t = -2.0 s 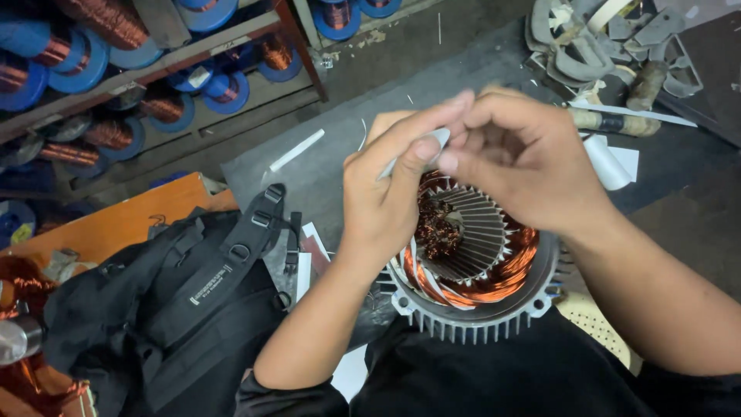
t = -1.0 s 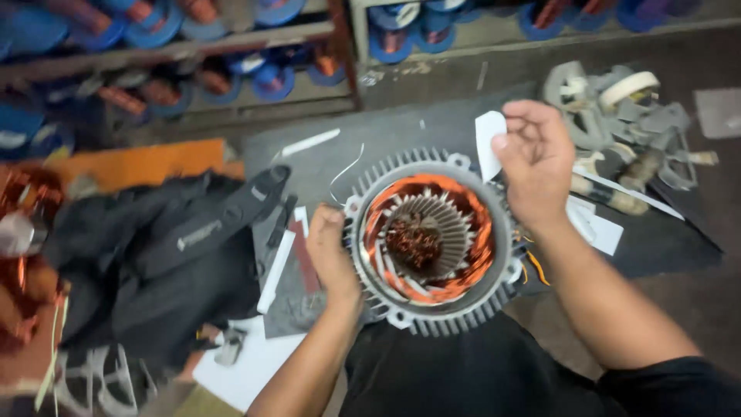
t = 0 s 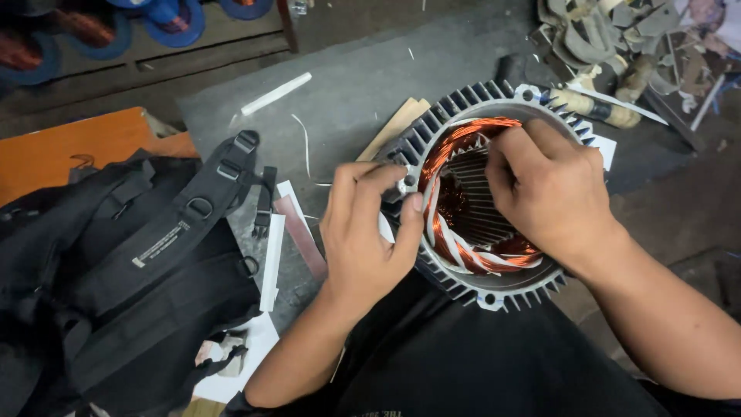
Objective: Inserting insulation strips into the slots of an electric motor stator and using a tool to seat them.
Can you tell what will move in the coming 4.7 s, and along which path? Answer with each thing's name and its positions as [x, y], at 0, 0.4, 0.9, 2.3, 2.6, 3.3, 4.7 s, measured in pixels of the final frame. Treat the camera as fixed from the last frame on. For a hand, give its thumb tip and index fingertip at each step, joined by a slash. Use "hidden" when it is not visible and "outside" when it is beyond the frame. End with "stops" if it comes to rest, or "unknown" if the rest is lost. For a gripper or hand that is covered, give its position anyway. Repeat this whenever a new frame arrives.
white insulation paper piece: [489, 144] [486, 156] [472, 140] hidden hidden hidden hidden
stack of curved white insulation papers: [386, 228] [383, 230] [390, 233] [354, 127] [353, 180] [358, 189] [367, 210]
left hand: [411, 196]/[400, 172] [407, 197]/[396, 174] [408, 199]/[399, 175] [453, 144]/[451, 149] [447, 156]/[446, 158] [443, 163]/[443, 171] [454, 173]/[450, 159]
right hand: [504, 146]/[508, 156] [507, 130]/[484, 138] [475, 114]/[471, 135] [506, 133]/[505, 144] [489, 119]/[475, 126] [472, 114]/[490, 122] [466, 121]/[465, 124]

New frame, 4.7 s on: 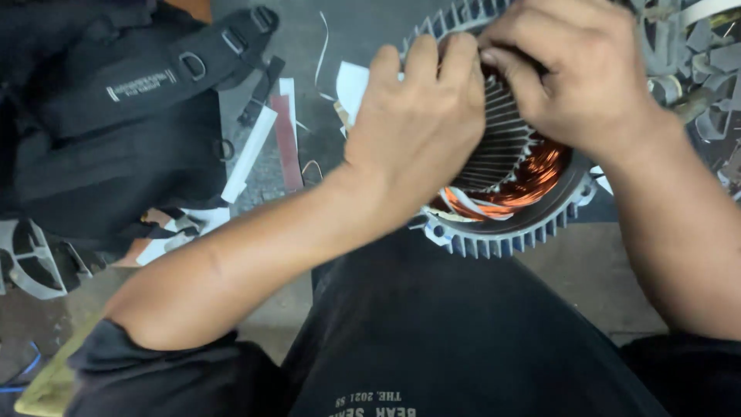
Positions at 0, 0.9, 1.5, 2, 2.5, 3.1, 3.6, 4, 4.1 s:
stack of curved white insulation papers: [352, 88] [354, 115] [349, 121] [357, 118] [363, 124] [363, 105] [366, 112] [351, 108] [456, 127]
left hand: [456, 76]/[458, 63] [444, 80]/[453, 84] [444, 76]/[446, 58] [447, 72]/[453, 61] [443, 70]/[451, 74] [457, 80]/[458, 70] [465, 72]/[467, 61] [449, 98]/[469, 46] [441, 100]/[475, 43]
right hand: [492, 39]/[491, 41] [488, 37]/[477, 40] [495, 46]/[500, 54] unknown

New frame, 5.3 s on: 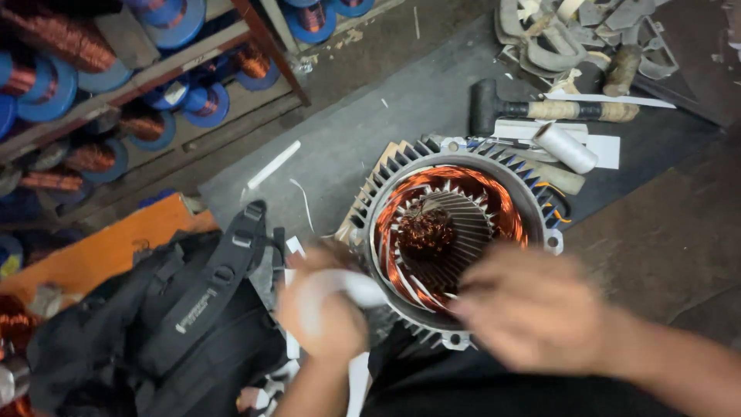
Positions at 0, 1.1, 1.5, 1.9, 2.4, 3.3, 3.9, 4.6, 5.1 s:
finned motor stator with copper windings: [452, 237] [452, 237] [467, 252] [463, 232] [466, 228] [474, 225] [470, 215] [468, 218] [465, 223]
white insulation paper piece: hidden hidden [450, 256] [453, 208] [445, 213] [428, 200] hidden hidden hidden
stack of curved white insulation papers: [342, 292] [357, 254] [378, 280] [397, 302] [396, 304] [415, 252] [355, 190] [349, 181] hidden
thin flat seating tool: hidden [320, 302] [372, 288] hidden hidden hidden hidden hidden hidden
left hand: [328, 277]/[340, 265] [349, 257]/[338, 232] [411, 253]/[372, 212] [397, 277]/[385, 255] [395, 275]/[382, 255] [384, 254]/[391, 236] [419, 187]/[418, 182] [424, 184]/[420, 182] [413, 203]/[412, 200]
right hand: [467, 305]/[475, 301] [457, 211]/[435, 194] [463, 249]/[449, 244] [458, 204]/[465, 197] [431, 187]/[440, 197] [426, 189]/[439, 192] [445, 178]/[468, 187] [447, 181]/[465, 183] [432, 194]/[462, 198]

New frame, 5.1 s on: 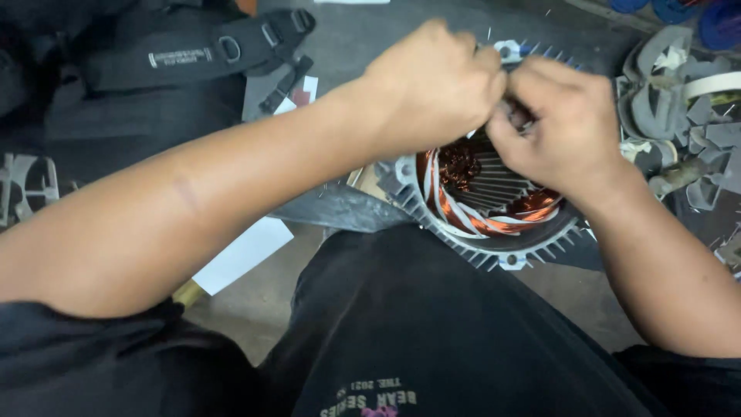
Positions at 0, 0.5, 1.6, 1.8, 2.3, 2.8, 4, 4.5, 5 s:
finned motor stator with copper windings: [489, 168] [491, 164] [490, 175] [487, 174] [503, 168] [503, 162] [503, 165] [493, 165] [491, 167]
stack of curved white insulation papers: hidden hidden hidden hidden [387, 88] [400, 125] [491, 143] [466, 136] [478, 126]
left hand: [481, 96]/[479, 96] [511, 93]/[500, 97] [484, 91]/[479, 98] [464, 98]/[468, 100] [460, 95]/[467, 82] [476, 125]/[463, 114] [465, 103]/[466, 108] [468, 102]/[467, 85] [480, 86]/[477, 85]
right hand: [504, 102]/[528, 122] [528, 105]/[533, 113] [515, 97]/[528, 111] [508, 99]/[522, 109] [517, 87]/[516, 93] [508, 89]/[480, 80] [513, 82]/[497, 82] [499, 77]/[513, 86] [507, 83]/[529, 98]

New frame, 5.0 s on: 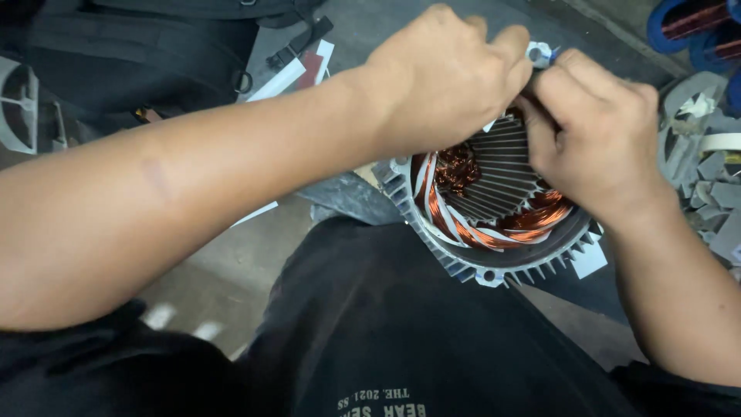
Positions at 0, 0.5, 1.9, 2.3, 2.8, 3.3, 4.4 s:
finned motor stator with copper windings: [492, 171] [495, 163] [491, 149] [499, 151] [492, 154] [475, 148] [477, 131]
stack of curved white insulation papers: [489, 125] [386, 48] [462, 146] [467, 139] [367, 106] [398, 112] hidden
left hand: [500, 81]/[498, 80] [473, 80]/[478, 78] [436, 94]/[443, 74] [431, 106]/[440, 96] [450, 90]/[457, 87] [459, 95]/[459, 112] [383, 39]/[397, 42]
right hand: [529, 85]/[549, 106] [538, 80]/[532, 92] [512, 70]/[474, 69] [503, 63]/[501, 79] [519, 62]/[510, 61] [510, 54]/[504, 66] [577, 96]/[605, 69]

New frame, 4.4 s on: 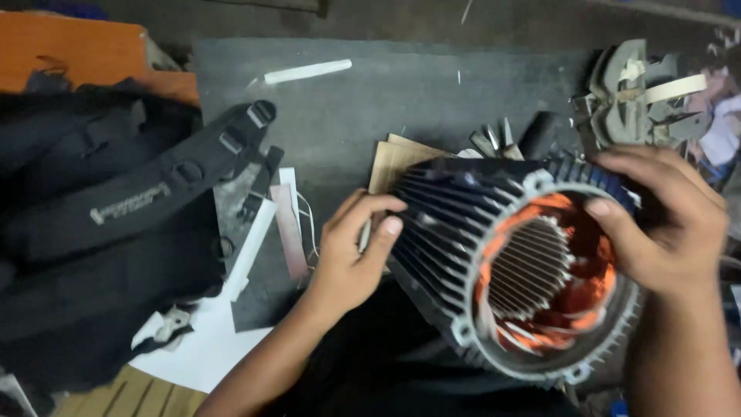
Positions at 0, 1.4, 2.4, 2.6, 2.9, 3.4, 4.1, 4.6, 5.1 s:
finned motor stator with copper windings: [521, 264] [569, 280] [592, 321] [592, 321] [570, 304] [541, 273] [537, 267] [543, 274] [545, 272]
white insulation paper piece: hidden hidden [667, 348] [716, 326] [570, 273] [536, 252] [528, 250] [527, 239] [531, 233]
stack of curved white insulation papers: hidden [438, 167] [665, 378] [646, 345] [485, 292] [461, 286] [457, 283] [461, 280] [474, 283]
thin flat seating tool: [365, 235] hidden [619, 390] hidden hidden hidden hidden hidden hidden
left hand: [396, 219]/[404, 209] [451, 140]/[471, 150] [699, 391]/[668, 378] [709, 365]/[642, 332] [537, 277]/[521, 246] [491, 262]/[494, 248] [485, 262]/[486, 239] [486, 261]/[486, 241] [479, 259]/[491, 237]
right hand: [595, 198]/[606, 161] [683, 347]/[720, 276] [640, 372]/[676, 326] [689, 318]/[687, 309] [583, 259]/[587, 256] [560, 234]/[555, 249] [543, 228]/[552, 230] [545, 223]/[548, 240] [538, 224]/[553, 234]

